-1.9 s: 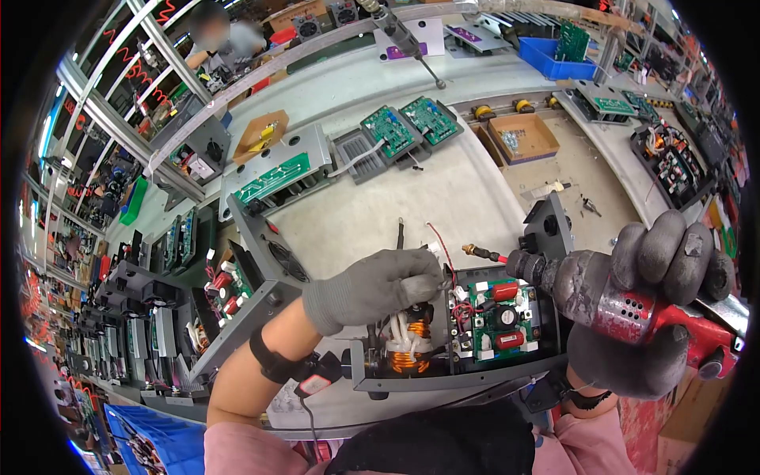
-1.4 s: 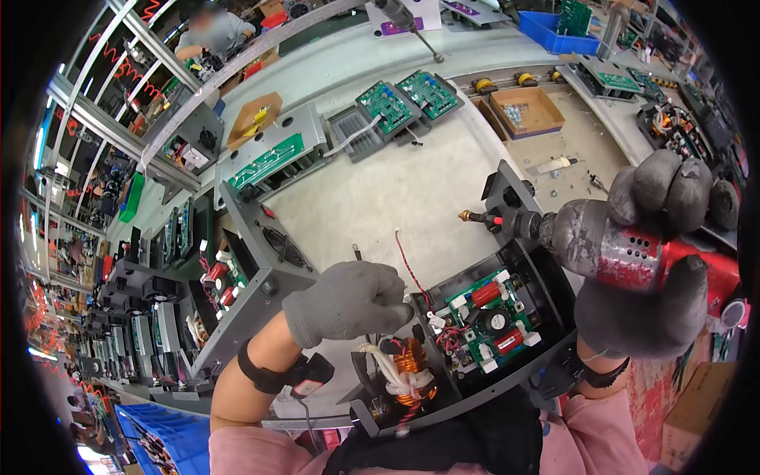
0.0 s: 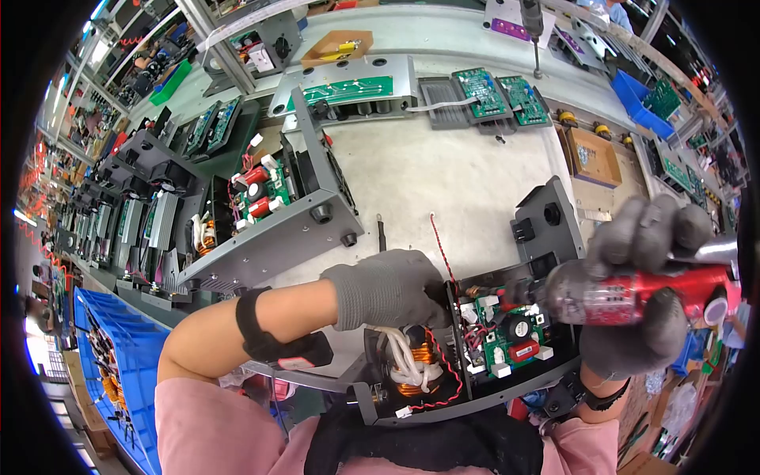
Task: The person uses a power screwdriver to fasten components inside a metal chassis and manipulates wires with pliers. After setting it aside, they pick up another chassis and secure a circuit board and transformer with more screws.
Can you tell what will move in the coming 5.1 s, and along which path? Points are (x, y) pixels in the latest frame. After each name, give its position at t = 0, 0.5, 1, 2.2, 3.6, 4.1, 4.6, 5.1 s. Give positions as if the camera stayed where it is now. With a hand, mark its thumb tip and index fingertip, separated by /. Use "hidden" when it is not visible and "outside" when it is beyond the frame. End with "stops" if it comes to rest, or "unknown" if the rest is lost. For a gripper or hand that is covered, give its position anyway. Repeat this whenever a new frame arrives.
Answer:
red pneumatic screwdriver: (623, 297) (593, 289) (542, 322) (551, 217) (496, 312) (507, 291) (706, 348) (646, 397)
gray metal chassis with copper coil and circuit board: (475, 338) (471, 349) (470, 359) (506, 356) (495, 380) (487, 372) (480, 370) (480, 352)
left hand: (437, 321)/(433, 291) (439, 321)/(485, 271) (433, 327)/(477, 279) (448, 377)/(479, 364) (477, 249)/(494, 216) (454, 227)/(470, 202) (451, 342)/(451, 310) (436, 398)/(446, 388)
right hand: (661, 329)/(678, 222) (549, 315)/(573, 225) (462, 337)/(484, 296) (509, 301)/(499, 192) (460, 393)/(455, 315) (454, 382)/(451, 312) (613, 399)/(675, 250) (568, 428)/(621, 351)

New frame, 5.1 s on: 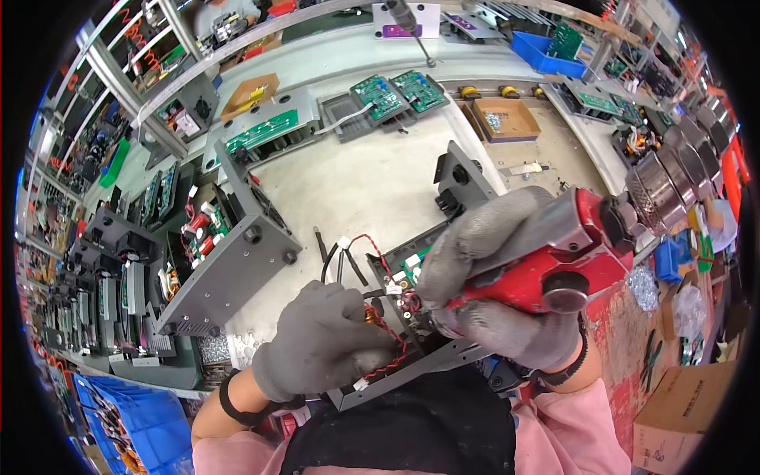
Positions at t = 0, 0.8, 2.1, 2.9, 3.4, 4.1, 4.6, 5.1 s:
red pneumatic screwdriver: (546, 267) (470, 288) hidden hidden hidden hidden hidden hidden
gray metal chassis with copper coil and circuit board: (410, 309) (399, 347) (538, 242) (557, 228) (552, 226) (540, 248) (491, 161) (506, 151)
gray metal chassis with copper coil and circuit board: (220, 249) (220, 249) (220, 249) (301, 216) (327, 217) (341, 241) (365, 258) (331, 258)
left hand: (383, 362)/(386, 350) (382, 351)/(383, 336) (167, 261)/(171, 242) (277, 183)/(293, 191) (306, 194)/(305, 202) (321, 279)/(333, 254) (371, 302)/(375, 275) (266, 341)/(278, 321)
right hand: (456, 323)/(480, 231) (390, 374)/(374, 300) (542, 210)/(539, 201) (641, 254)/(649, 244) (634, 216)/(633, 215) (611, 311)/(613, 307) (534, 243)/(549, 231) (536, 281)/(560, 241)

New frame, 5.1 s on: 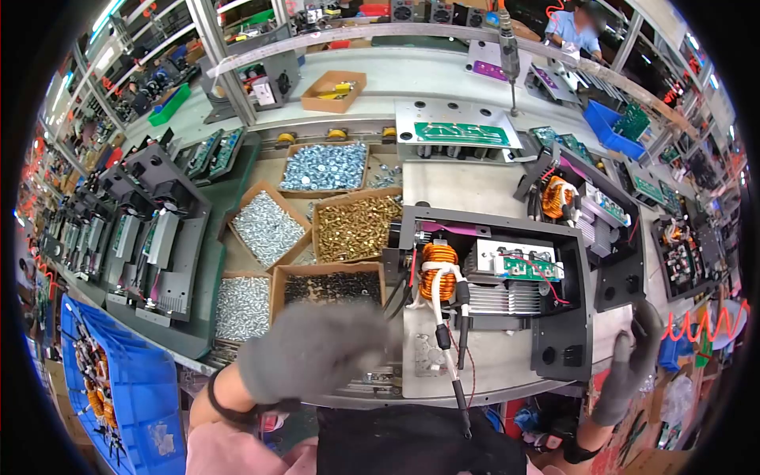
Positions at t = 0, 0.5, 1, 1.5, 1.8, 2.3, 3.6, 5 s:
red pneumatic screwdriver: hidden hidden hidden hidden hidden hidden (666, 356) (620, 364)
silver screws: hidden hidden hidden hidden hidden hidden (416, 197) (493, 273)
left hand: (386, 359)/(408, 339) (478, 232)/(475, 230) (478, 248)/(485, 241) (393, 233)/(398, 213) (338, 175)/(347, 167) (340, 177)/(342, 163) (404, 192)/(427, 208) (485, 258)/(495, 267)
right hand: (626, 333)/(647, 304) (577, 330)/(595, 302) (579, 332)/(594, 304) (623, 338)/(625, 323) (646, 362)/(646, 356) (624, 390)/(635, 391) (707, 397)/(726, 330) (590, 384)/(658, 336)

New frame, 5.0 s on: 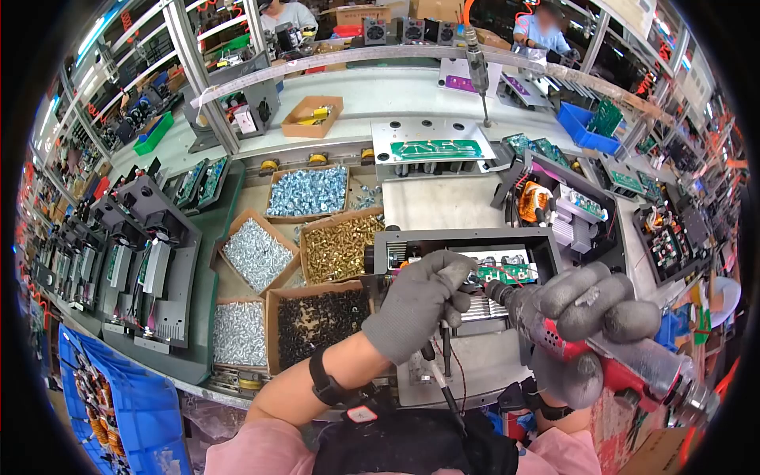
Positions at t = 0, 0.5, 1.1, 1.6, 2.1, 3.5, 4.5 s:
red pneumatic screwdriver: (588, 344) (556, 252) (521, 192) (653, 314) hidden hidden hidden
gray metal chassis with copper coil and circuit board: (475, 285) (463, 283) (468, 285) (483, 284) (484, 284) (501, 282) (481, 287)
left hand: (462, 266)/(473, 274) (437, 276)/(433, 238) (433, 268)/(424, 237) (452, 281)/(452, 257) (446, 244)/(439, 240) (422, 310)/(434, 285) (531, 168)/(532, 153)
right hand: (561, 365)/(622, 316) (496, 247)/(522, 209) (465, 196)/(482, 162) (682, 314)/(694, 265) (610, 384)/(629, 374) (407, 265)/(402, 222) (544, 169)/(545, 163)

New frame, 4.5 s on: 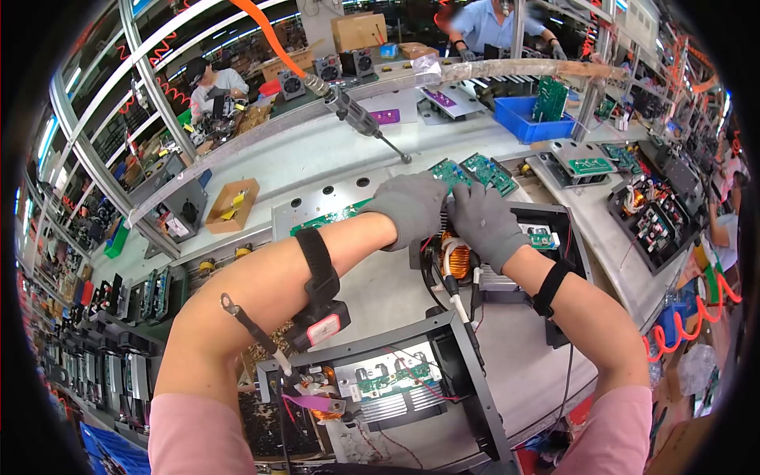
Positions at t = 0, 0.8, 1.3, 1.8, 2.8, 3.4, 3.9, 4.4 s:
gray metal chassis with copper coil and circuit board: (511, 261) (498, 249) (493, 257) (495, 249) (484, 279) stops
silver screws: hidden hidden hidden hidden (126, 313) (240, 408) (332, 447) (318, 431)
left hand: (431, 224)/(433, 200) (450, 227)/(452, 215) (462, 230)/(458, 222) (452, 243)/(452, 237) (103, 310)/(139, 294) (335, 453)/(353, 447) (325, 427)/(347, 444) (307, 417)/(337, 430)
right hand: (458, 212)/(459, 202) (475, 284)/(462, 279) (518, 218)/(515, 218) (472, 168)/(473, 165) (609, 424)/(628, 410) unknown

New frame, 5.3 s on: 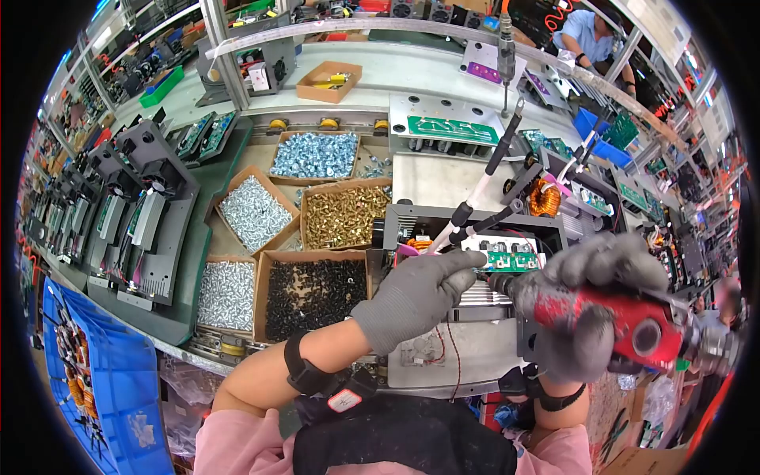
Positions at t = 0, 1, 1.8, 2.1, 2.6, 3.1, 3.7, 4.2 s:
red pneumatic screwdriver: (594, 315) (558, 197) (571, 221) (558, 198) (538, 144) (615, 175) (714, 297) (692, 231)
left hand: (474, 272)/(480, 266) (435, 264)/(432, 212) (438, 270)/(450, 224) (448, 244)/(434, 229) (441, 225)/(433, 211) (444, 158)/(451, 161) (626, 217)/(616, 248) (611, 194)/(609, 194)
right hand: (593, 329)/(631, 249) (499, 201)/(530, 150) (518, 210)/(551, 169) (512, 180)/(548, 148) (500, 144)/(518, 124) (600, 161)/(614, 112) (726, 305)/(730, 267) (686, 215)/(700, 207)

